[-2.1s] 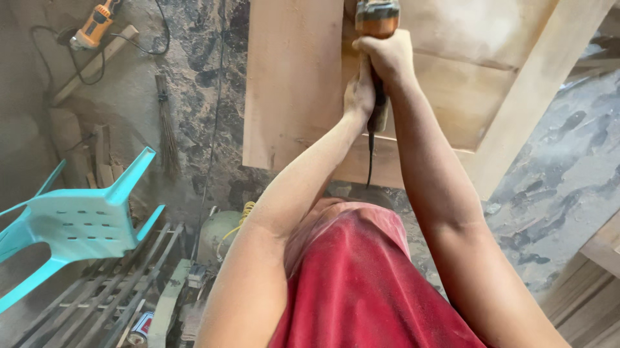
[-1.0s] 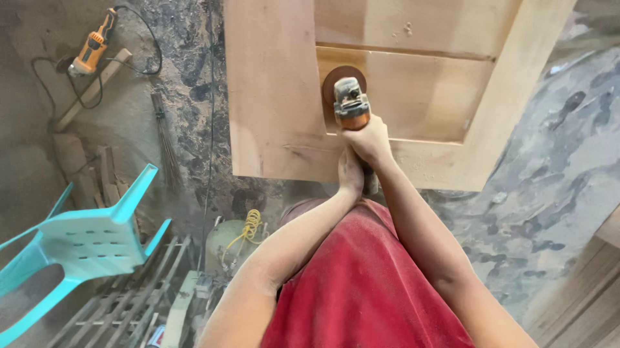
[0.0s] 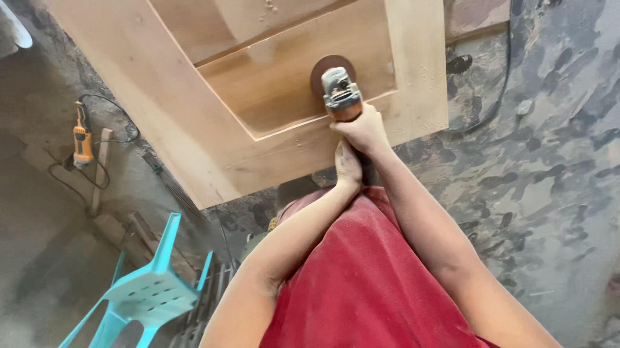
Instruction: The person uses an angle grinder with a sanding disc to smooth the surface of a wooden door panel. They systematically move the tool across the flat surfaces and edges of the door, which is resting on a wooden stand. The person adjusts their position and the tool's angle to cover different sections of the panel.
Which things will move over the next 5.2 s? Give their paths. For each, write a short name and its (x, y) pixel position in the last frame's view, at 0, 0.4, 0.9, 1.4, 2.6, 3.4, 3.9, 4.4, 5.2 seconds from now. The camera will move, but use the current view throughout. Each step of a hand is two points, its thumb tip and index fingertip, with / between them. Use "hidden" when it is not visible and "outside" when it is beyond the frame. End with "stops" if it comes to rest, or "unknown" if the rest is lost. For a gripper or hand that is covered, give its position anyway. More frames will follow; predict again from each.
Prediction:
orange angle grinder with sanding disc: (349, 116) (381, 110) (376, 79) (362, 15) outside outside outside outside (206, 18)
left hand: (342, 135)/(361, 134) (369, 130)/(383, 133) (364, 99)/(384, 105) (349, 38)/(370, 54) (327, 31)/(335, 35) outside/(322, 9) (195, 12)/(245, 27) (206, 13)/(249, 29) (221, 42)/(257, 54)
right hand: (334, 125)/(343, 115) (366, 119)/(375, 108) (362, 87)/(370, 80) (343, 26)/(349, 25) (304, 7)/(313, 2) outside (172, 1)/outside (183, 1)/(193, 2) (181, 31)/(195, 23)

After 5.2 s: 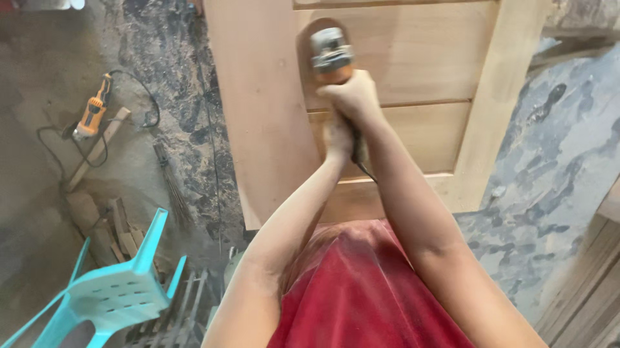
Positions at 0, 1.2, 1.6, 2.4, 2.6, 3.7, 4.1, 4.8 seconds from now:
orange angle grinder with sanding disc: (337, 81) (382, 76) (351, 74) (354, 72) (342, 82) (373, 118) (449, 90) (487, 10)
left hand: (339, 102)/(354, 115) (369, 91)/(379, 114) (347, 93)/(358, 108) (352, 97)/(355, 102) (340, 107)/(349, 112) (383, 142)/(374, 140) (435, 107)/(435, 118) (470, 27)/(458, 51)
right hand: (324, 91)/(332, 85) (364, 81)/(369, 83) (337, 83)/(346, 81) (340, 80)/(347, 77) (333, 89)/(343, 82) (369, 127)/(376, 111) (436, 96)/(440, 95) (474, 10)/(477, 13)

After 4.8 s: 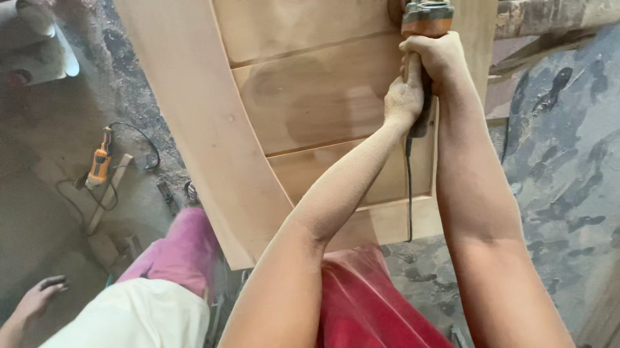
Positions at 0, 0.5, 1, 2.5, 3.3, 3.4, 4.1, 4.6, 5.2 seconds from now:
orange angle grinder with sanding disc: (424, 39) (368, 49) (274, 66) outside outside outside (256, 5) (346, 21) (313, 20)
left hand: (412, 57)/(413, 76) (357, 71)/(373, 90) (277, 92)/(311, 105) outside outside/(349, 16) outside/(337, 19) (253, 33)/(296, 51) (350, 53)/(351, 60) (317, 45)/(321, 50)
right hand: (406, 45)/(411, 46) (345, 59)/(351, 57) (256, 84)/(269, 77) outside outside outside (236, 23)/(249, 20) (319, 33)/(325, 29) (290, 34)/(297, 32)

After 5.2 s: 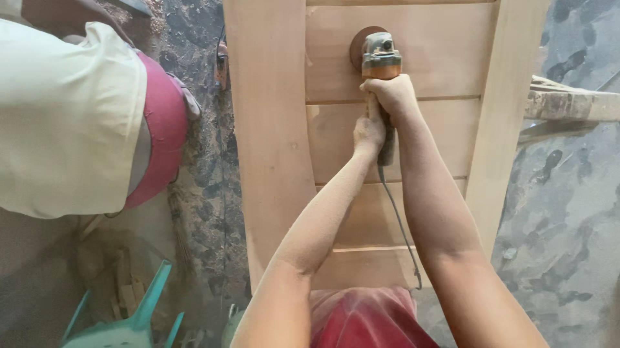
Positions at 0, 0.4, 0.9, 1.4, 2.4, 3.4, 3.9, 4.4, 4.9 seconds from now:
orange angle grinder with sanding disc: (382, 78) (354, 83) (361, 86) (335, 90) (424, 99) (348, 107) (450, 106) (361, 91) (440, 73)
left hand: (379, 98)/(374, 102) (346, 100)/(363, 122) (358, 110)/(365, 129) (326, 111)/(348, 124) (411, 117)/(407, 126) (344, 129)/(359, 135) (431, 129)/(426, 125) (359, 121)/(357, 116) (426, 95)/(421, 107)
right hand: (367, 86)/(371, 85) (338, 93)/(345, 93) (346, 96)/(351, 97) (324, 102)/(333, 100) (410, 103)/(413, 103) (337, 120)/(346, 116) (436, 107)/(439, 106) (351, 104)/(360, 99) (425, 78)/(428, 74)

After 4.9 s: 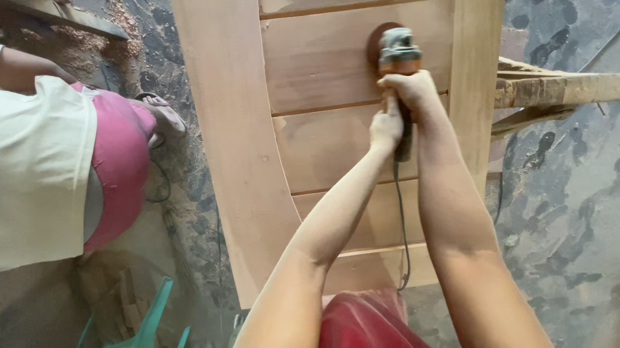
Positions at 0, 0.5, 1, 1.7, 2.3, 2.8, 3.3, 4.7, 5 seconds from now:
orange angle grinder with sanding disc: (400, 74) (378, 105) (307, 128) (430, 284) outside outside (518, 344) outside outside
left hand: (391, 96)/(391, 108) (372, 121)/(376, 132) (307, 147)/(327, 154) (405, 302)/(404, 320) (414, 325)/(401, 317) (384, 289)/(372, 267) (371, 239)/(371, 207) (390, 208)/(379, 175) (391, 248)/(379, 218)
right hand: (382, 82)/(386, 77) (361, 112)/(364, 107) (294, 142)/(304, 139) (420, 275)/(421, 269) outside/(492, 337) outside (518, 341)/(511, 329) outside outside

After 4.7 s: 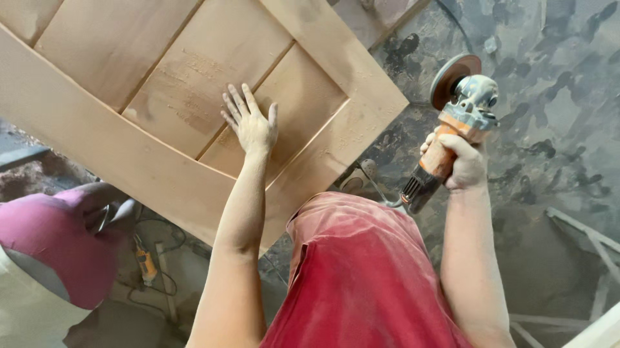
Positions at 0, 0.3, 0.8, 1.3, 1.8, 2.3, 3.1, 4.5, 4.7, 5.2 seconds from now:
orange angle grinder with sanding disc: (449, 138) (492, 155) (522, 185) (523, 200) (495, 222) (545, 199) (568, 195) (544, 199) stops
left hand: (275, 104)/(241, 85) (308, 135)/(277, 120) (456, 200)/(459, 198) (492, 223)/(494, 227) (499, 256)/(490, 251) (551, 240)/(533, 235) (569, 235)/(552, 219) (548, 241)/(528, 229) (550, 242)/(530, 229) (553, 245)/(530, 232)
right hand: (445, 139)/(444, 122) (493, 154)/(482, 141) (527, 181)/(514, 173) (540, 203)/(522, 199) (491, 211)/(481, 211) (536, 182)/(521, 187) (552, 184)/(540, 189) (531, 189)/(520, 194) stops

